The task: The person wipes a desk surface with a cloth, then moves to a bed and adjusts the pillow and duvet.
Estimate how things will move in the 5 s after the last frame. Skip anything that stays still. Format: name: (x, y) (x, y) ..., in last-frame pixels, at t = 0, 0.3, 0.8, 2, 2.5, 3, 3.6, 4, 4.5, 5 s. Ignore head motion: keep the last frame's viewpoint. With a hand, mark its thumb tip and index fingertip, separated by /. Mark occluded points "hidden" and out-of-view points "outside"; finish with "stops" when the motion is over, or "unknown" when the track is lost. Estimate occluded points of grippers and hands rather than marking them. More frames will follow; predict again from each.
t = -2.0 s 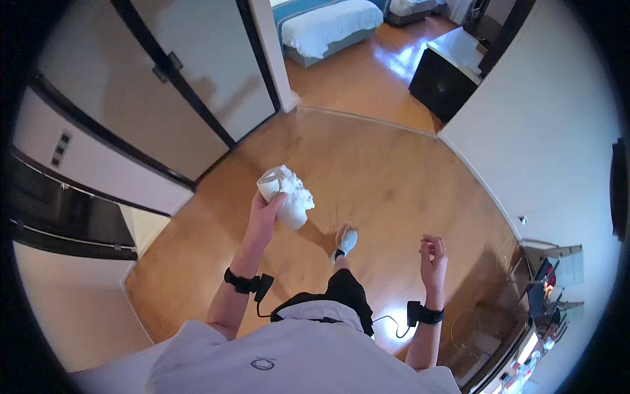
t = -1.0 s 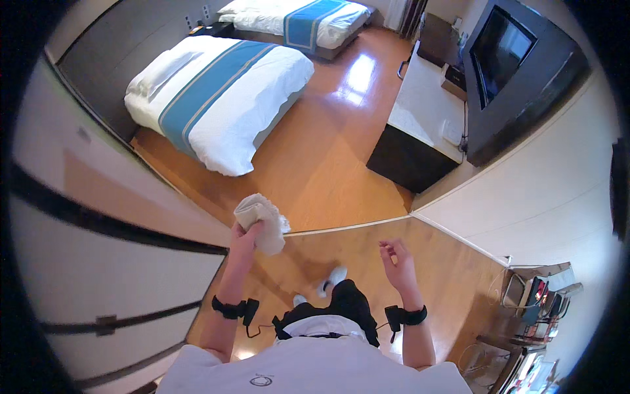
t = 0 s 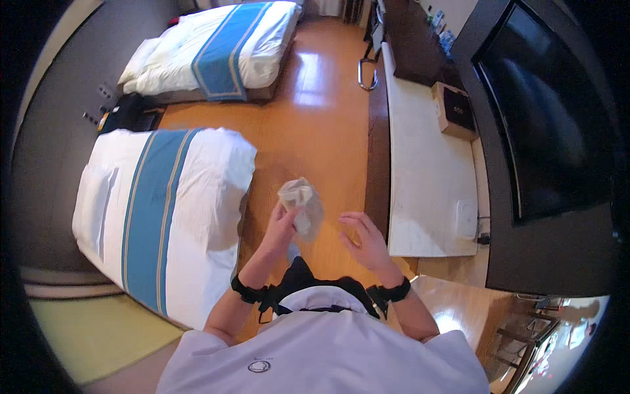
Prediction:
white cleaning cloth: (301, 207) (352, 120) (399, 56) (432, 91) (422, 71) (426, 79) (430, 92) (408, 93) (390, 75) (437, 94)
left hand: (299, 206)/(298, 192) (350, 115)/(356, 113) (396, 49)/(397, 59) (404, 38)/(403, 48) (416, 59)/(416, 68) (421, 72)/(418, 79) (396, 50)/(394, 61) (400, 46)/(399, 56) (404, 51)/(402, 60) (409, 58)/(409, 67)
right hand: (342, 234)/(343, 221) (344, 144)/(359, 120) (399, 62)/(405, 58) (434, 92)/(438, 95) (419, 74)/(424, 75) (422, 83)/(425, 78) (425, 94)/(428, 91) (401, 91)/(404, 89) (388, 78)/(391, 73) (434, 98)/(438, 91)

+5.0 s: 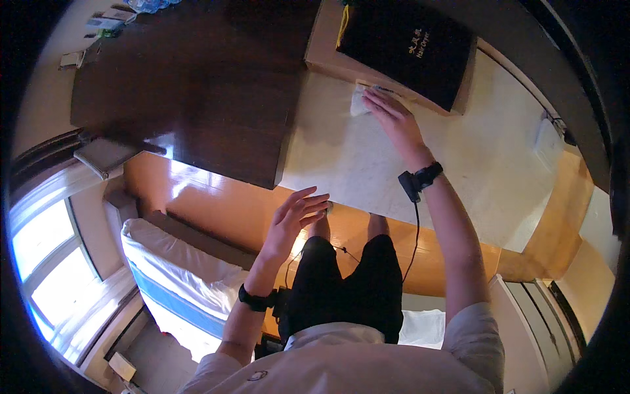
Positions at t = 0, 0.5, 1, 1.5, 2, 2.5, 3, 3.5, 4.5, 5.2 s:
white cleaning cloth: (370, 100) (372, 134) (355, 244) (416, 117) (380, 203) (450, 157) (462, 49) (443, 89) (469, 142) (467, 61)
left hand: (298, 200)/(315, 190) (316, 191)/(330, 180) unknown
right hand: (377, 112)/(364, 99) (364, 155)/(353, 140) (365, 245)/(354, 235) (417, 134)/(410, 117) (376, 218)/(368, 208) (453, 170)/(454, 151) (467, 53)/(464, 41) (441, 105)/(439, 91) (471, 154)/(472, 138) (469, 75)/(464, 61)

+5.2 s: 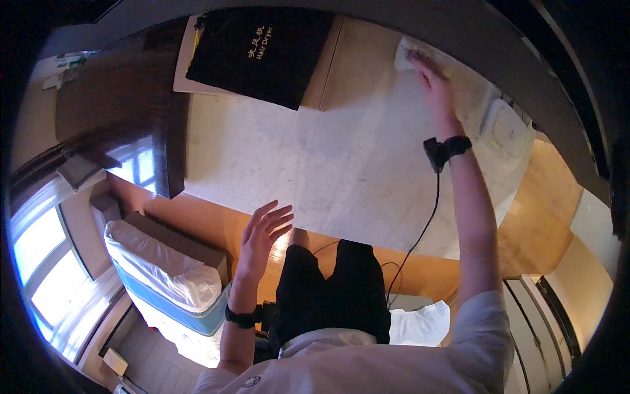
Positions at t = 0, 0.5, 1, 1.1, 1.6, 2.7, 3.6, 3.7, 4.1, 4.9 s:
white cleaning cloth: (416, 57) (368, 198) (350, 230) (369, 212) (456, 86) (365, 258) (440, 158) (429, 176) (397, 272) (459, 185)
left hand: (265, 216)/(278, 201) (256, 211)/(271, 198) (271, 209)/(286, 199) (274, 209)/(288, 199) (284, 223)/(295, 210) (269, 214)/(284, 202) (312, 226)/(321, 211) (310, 225)/(319, 209) (327, 214)/(333, 199) (317, 224)/(323, 208)
right hand: (420, 74)/(412, 58) (365, 210)/(356, 200) (365, 230)/(361, 217) (387, 213)/(383, 198) (459, 93)/(457, 75) (376, 264)/(371, 252) (432, 175)/(428, 161) (419, 195)/(415, 183) (403, 278)/(397, 267) (453, 208)/(449, 194)

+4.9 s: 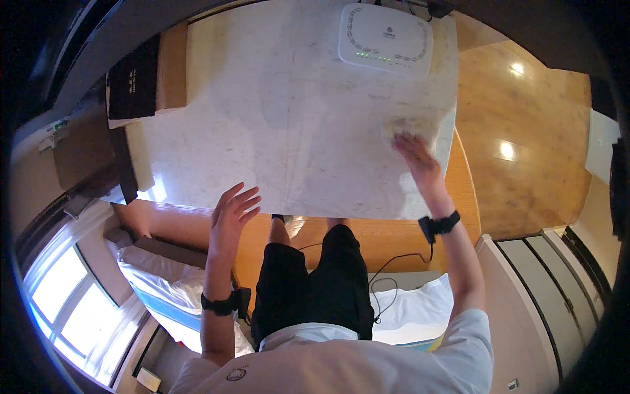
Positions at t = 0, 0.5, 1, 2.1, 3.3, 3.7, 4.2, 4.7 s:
white cleaning cloth: (408, 135) (412, 235) (443, 109) (209, 263) (130, 178) (143, 143) (137, 112) (143, 99)
left hand: (233, 198)/(245, 184) (243, 193)/(254, 178) (236, 196)/(247, 181) (197, 274)/(186, 253) (121, 171)/(132, 167) (135, 140)/(143, 133) (129, 103)/(132, 94) (139, 99)/(140, 90)
right hand: (409, 163)/(398, 147) (425, 241)/(418, 225) (442, 130)/(437, 115) (207, 258)/(199, 251) (130, 178)/(126, 167) (144, 136)/(142, 130) (140, 118)/(137, 111) (143, 102)/(139, 91)

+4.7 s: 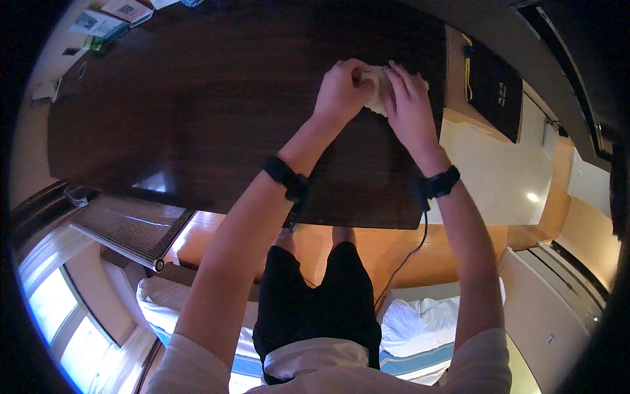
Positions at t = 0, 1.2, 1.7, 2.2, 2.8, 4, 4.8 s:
white cleaning cloth: (386, 90) (407, 29) (392, 26) (372, 3) (386, 219) (377, 29) (355, 229)
left hand: (372, 84)/(365, 68) (338, 79)/(338, 67) (350, 89)/(351, 79) (317, 53)/(320, 46) (342, 91)/(344, 85) (304, 105)/(308, 97) (304, 70)/(312, 67)
right hand: (384, 94)/(386, 75) (415, 28)/(420, 22) (400, 29)/(405, 23) (371, 15)/(378, 1) (377, 235)/(384, 210) (370, 33)/(380, 24) (348, 246)/(349, 221)

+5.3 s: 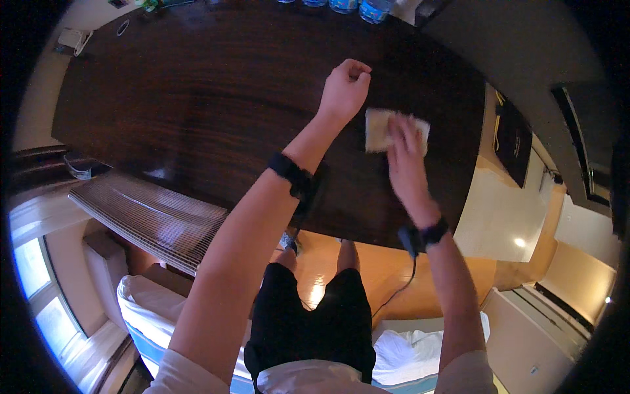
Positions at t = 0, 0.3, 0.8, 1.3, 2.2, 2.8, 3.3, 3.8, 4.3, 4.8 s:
white cleaning cloth: (396, 132) (413, 55) (398, 68) (342, 191) (351, 34) (288, 157) (282, 131) (299, 46) (244, 129) (239, 145)
left hand: (365, 72)/(367, 70) (363, 83)/(360, 78) (350, 82)/(348, 76) (333, 158)/(331, 144) (264, 120)/(271, 119) (234, 116)/(242, 119) (145, 74)/(159, 77) (159, 103)/(170, 106) (146, 75)/(157, 79) (137, 76)/(151, 79)
right hand: (393, 147)/(392, 121) (405, 60)/(408, 44) (391, 76)/(396, 59) (329, 219)/(340, 184) (333, 46)/(344, 28) (273, 178)/(280, 149) (269, 149)/(273, 122) (286, 60)/(291, 41) (236, 158)/(237, 123) (226, 175)/(234, 148)

